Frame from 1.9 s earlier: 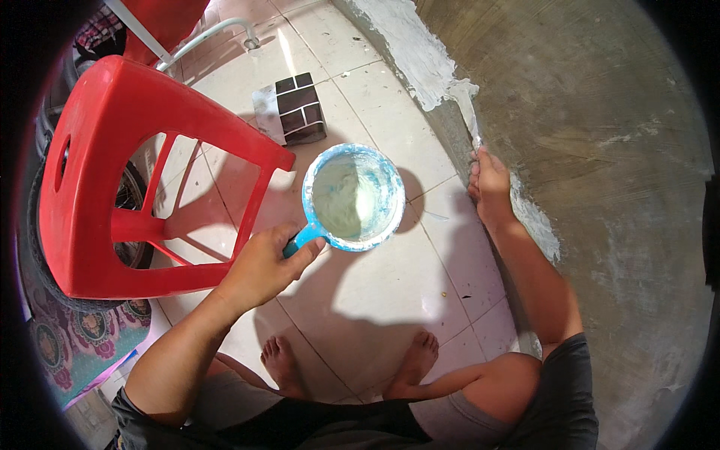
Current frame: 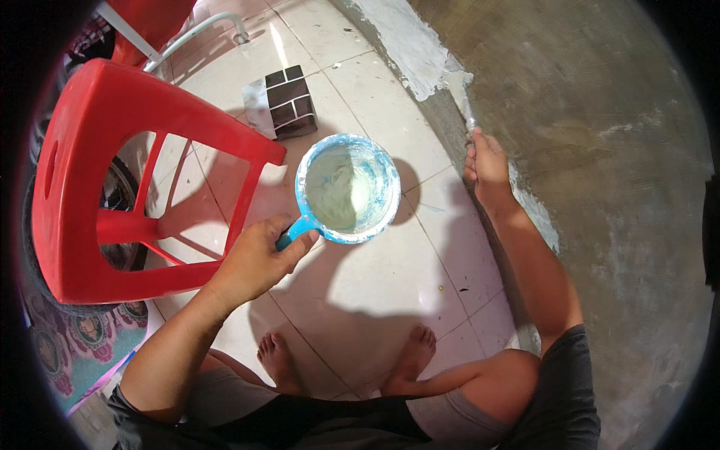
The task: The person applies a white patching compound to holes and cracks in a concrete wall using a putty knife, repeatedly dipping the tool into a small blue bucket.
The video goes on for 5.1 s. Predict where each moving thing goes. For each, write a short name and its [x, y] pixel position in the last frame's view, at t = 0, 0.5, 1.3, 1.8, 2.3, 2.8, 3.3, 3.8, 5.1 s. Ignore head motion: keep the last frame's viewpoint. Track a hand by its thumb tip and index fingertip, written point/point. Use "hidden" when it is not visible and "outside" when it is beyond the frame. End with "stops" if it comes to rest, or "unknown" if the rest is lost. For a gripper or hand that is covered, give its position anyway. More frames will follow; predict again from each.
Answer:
small blue bucket with handle: [347, 189] [345, 193] [350, 189] [348, 190] [351, 189] [349, 190] [348, 192] [348, 192] [363, 204]
putty knife: [467, 115] [459, 110] [447, 121] [450, 115] [458, 109] [461, 114] [450, 113] [453, 115] [477, 132]
left hand: [314, 237]/[296, 252] [309, 239]/[294, 251] [315, 236]/[298, 248] [314, 236]/[295, 249] [317, 234]/[296, 248] [313, 236]/[294, 249] [314, 236]/[296, 248] [314, 237]/[295, 249] [323, 254]/[301, 265]
right hand: [480, 128]/[472, 141] [468, 124]/[465, 136] [455, 131]/[452, 143] [454, 129]/[452, 139] [461, 126]/[458, 134] [464, 131]/[468, 135] [453, 125]/[460, 127] [458, 128]/[464, 131] [482, 152]/[484, 154]

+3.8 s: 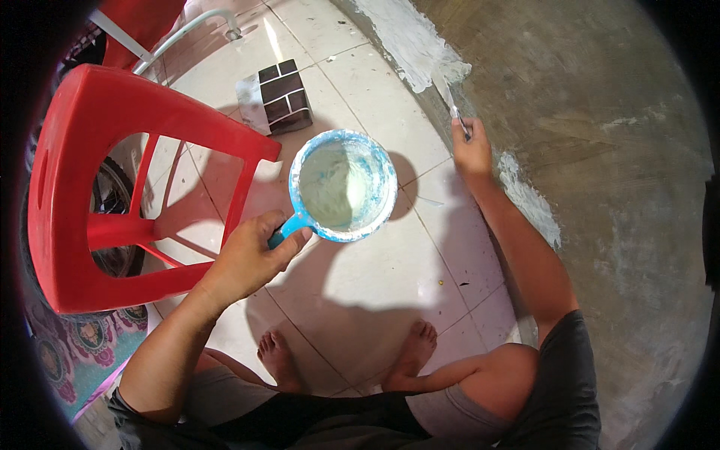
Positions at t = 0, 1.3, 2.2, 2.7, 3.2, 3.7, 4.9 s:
small blue bucket with handle: [342, 187] [357, 199] [355, 189] [358, 182] [360, 182] [362, 183] [365, 211]
putty knife: [451, 106] [476, 123] [509, 99] [515, 87] [522, 99] [533, 101] [381, 204]
left hand: [307, 234]/[289, 246] [315, 252]/[295, 263] [336, 229]/[324, 243] [340, 223]/[330, 235] [340, 224]/[332, 229] [341, 220]/[330, 226] [334, 247]/[313, 245]
right hand: [456, 119]/[463, 123] [482, 143]/[483, 146] [526, 114]/[533, 116] [537, 111]/[552, 115] [541, 120]/[556, 126] [551, 120]/[558, 119] [404, 233]/[401, 226]

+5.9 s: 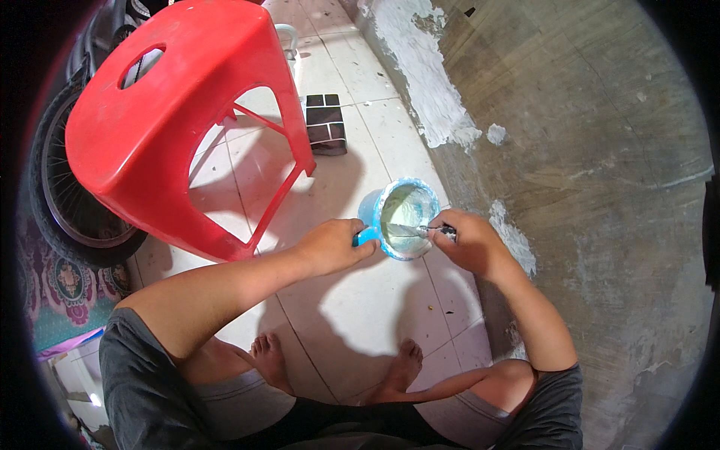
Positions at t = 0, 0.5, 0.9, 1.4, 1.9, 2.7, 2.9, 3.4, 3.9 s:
small blue bucket with handle: [403, 218] [395, 198] [387, 188] [383, 185] [386, 189] [392, 194] [390, 197] stops
putty knife: [420, 232] [435, 222] [434, 214] [447, 196] [473, 194] [480, 184] [481, 179] [476, 173] [480, 179]
left hand: [376, 246]/[357, 241] [372, 229]/[353, 230] [369, 220]/[352, 231] [365, 217]/[349, 230] [369, 220]/[353, 233] [376, 222]/[360, 239] [373, 226]/[357, 240] stops
right hand: [435, 234]/[435, 227] [457, 216]/[449, 220] [451, 226]/[449, 223] [457, 215]/[455, 216] [476, 210]/[473, 217] [485, 197]/[481, 207] [486, 191]/[483, 202] [481, 183]/[477, 194] [486, 190]/[483, 201]

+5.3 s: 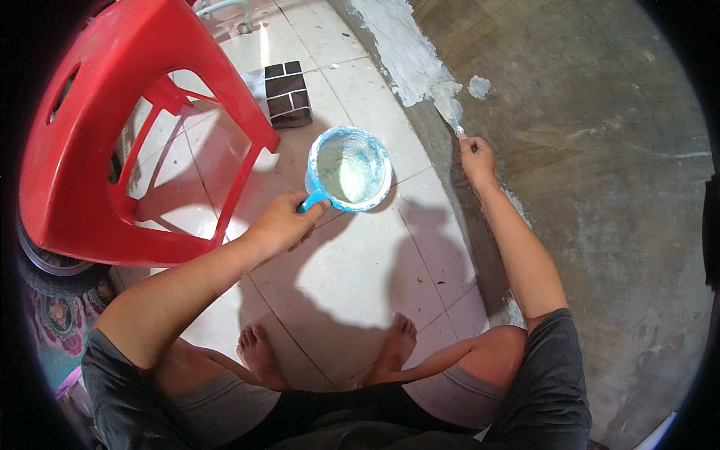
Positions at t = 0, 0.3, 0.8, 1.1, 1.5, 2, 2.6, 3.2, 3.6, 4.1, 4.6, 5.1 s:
small blue bucket with handle: [349, 170] [354, 171] [352, 171] [356, 173] [360, 174] [363, 171] [362, 172] [368, 169] [395, 172] [434, 175] [472, 150] [465, 176]
putty knife: [457, 126] [463, 141] [476, 138] [471, 127] [462, 140] [468, 145] [471, 131] [460, 121] [462, 136] [515, 145] [581, 249] [505, 235]
left hand: [329, 204]/[317, 218] [336, 205]/[321, 220] [333, 204]/[320, 220] [337, 207]/[322, 224] [338, 206]/[324, 223] [342, 205]/[326, 223] [338, 207]/[324, 224] [337, 208]/[320, 224] [351, 219]/[329, 228] [367, 236]/[325, 250] [414, 148]/[366, 143] [407, 169]/[357, 167]
right hand: [461, 136]/[462, 148] [471, 155]/[470, 166] [483, 154]/[480, 168] [480, 142]/[478, 155] [470, 152]/[469, 164] [475, 160]/[475, 172] [479, 148]/[475, 159] [466, 136]/[464, 145] [469, 153]/[470, 163] [535, 174]/[525, 182] [600, 290]/[603, 275] [526, 278]/[535, 264]

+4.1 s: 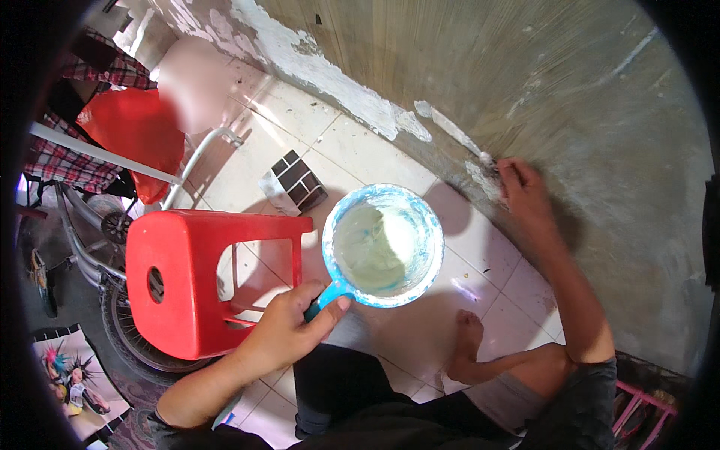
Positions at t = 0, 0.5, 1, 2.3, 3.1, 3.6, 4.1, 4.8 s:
small blue bucket with handle: [382, 245] [396, 220] [398, 240] [384, 249] [383, 243] [387, 218] [383, 202] [312, 110]
putty knife: [472, 147] [490, 265] [438, 268] [395, 247] [388, 241] [427, 239] [427, 246] [490, 223]
left hand: [346, 306]/[338, 313] [353, 248]/[339, 242] [359, 257]/[342, 257] [339, 265]/[323, 248] [345, 260]/[330, 242] [348, 237]/[333, 232] [349, 226]/[331, 231] [301, 144]/[303, 171]
right hand: [500, 165]/[499, 173] [518, 294]/[530, 275] [462, 294]/[472, 279] [400, 278]/[404, 264] [392, 275]/[397, 265] [443, 262]/[447, 250] [447, 275]/[444, 264] [494, 250]/[497, 243]

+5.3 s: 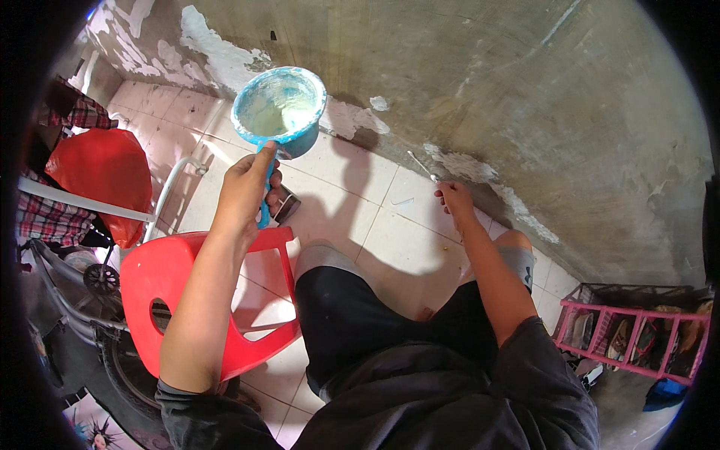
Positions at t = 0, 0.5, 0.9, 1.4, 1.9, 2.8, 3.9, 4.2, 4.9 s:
small blue bucket with handle: [279, 111] [276, 110] [285, 108] [289, 109] [289, 112] [291, 113] stops
putty knife: [429, 172] [448, 165] [442, 161] [442, 160] [436, 157] [440, 159] [424, 150] [444, 146] [428, 155]
left hand: [273, 141]/[275, 167] [267, 142]/[269, 167] [273, 141]/[276, 167] [278, 142]/[280, 168] [283, 142]/[287, 168] [289, 140]/[291, 169] [289, 142]/[294, 172] stops
right hand: [438, 183]/[439, 189] [461, 167]/[461, 175] [450, 165]/[452, 173] [454, 163]/[455, 170] [446, 157]/[448, 164] [452, 159]/[454, 163] [437, 147]/[439, 151] [459, 145]/[460, 150] [435, 156]/[439, 161]

